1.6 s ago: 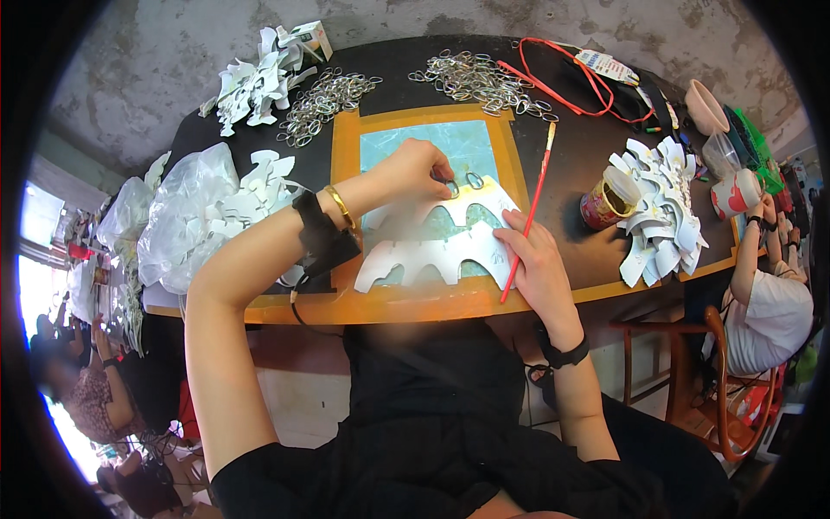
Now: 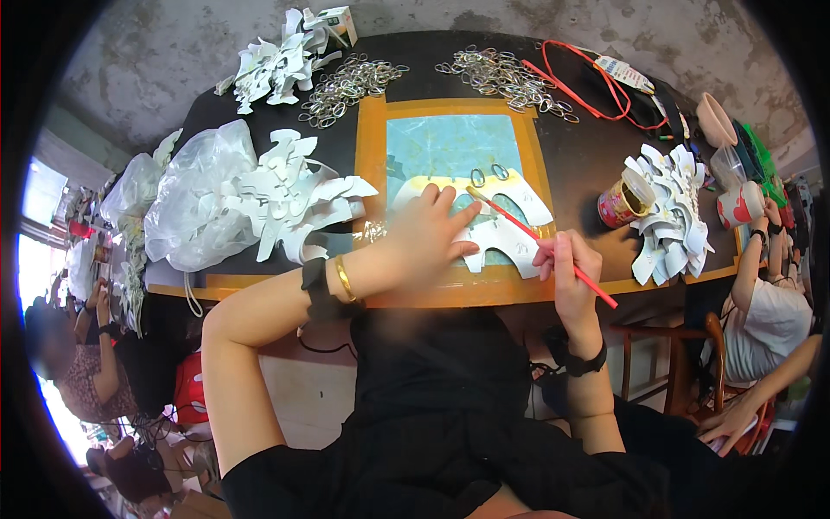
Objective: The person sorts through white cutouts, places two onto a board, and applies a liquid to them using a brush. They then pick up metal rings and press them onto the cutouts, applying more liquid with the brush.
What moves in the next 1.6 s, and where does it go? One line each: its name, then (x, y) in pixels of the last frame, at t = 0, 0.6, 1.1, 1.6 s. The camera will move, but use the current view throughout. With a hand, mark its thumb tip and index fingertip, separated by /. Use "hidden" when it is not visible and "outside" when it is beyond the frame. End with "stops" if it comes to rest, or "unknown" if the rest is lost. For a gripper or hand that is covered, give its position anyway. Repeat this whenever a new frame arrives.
red-handled brush: (542, 244) (568, 245) (579, 222) (570, 225)
left hand: (471, 251)/(479, 206) (469, 250)/(477, 206) (457, 228)/(458, 203) (374, 97)/(374, 91)
right hand: (558, 234)/(538, 249) (583, 233)/(562, 248) (579, 251)/(568, 242) (566, 249)/(554, 244)

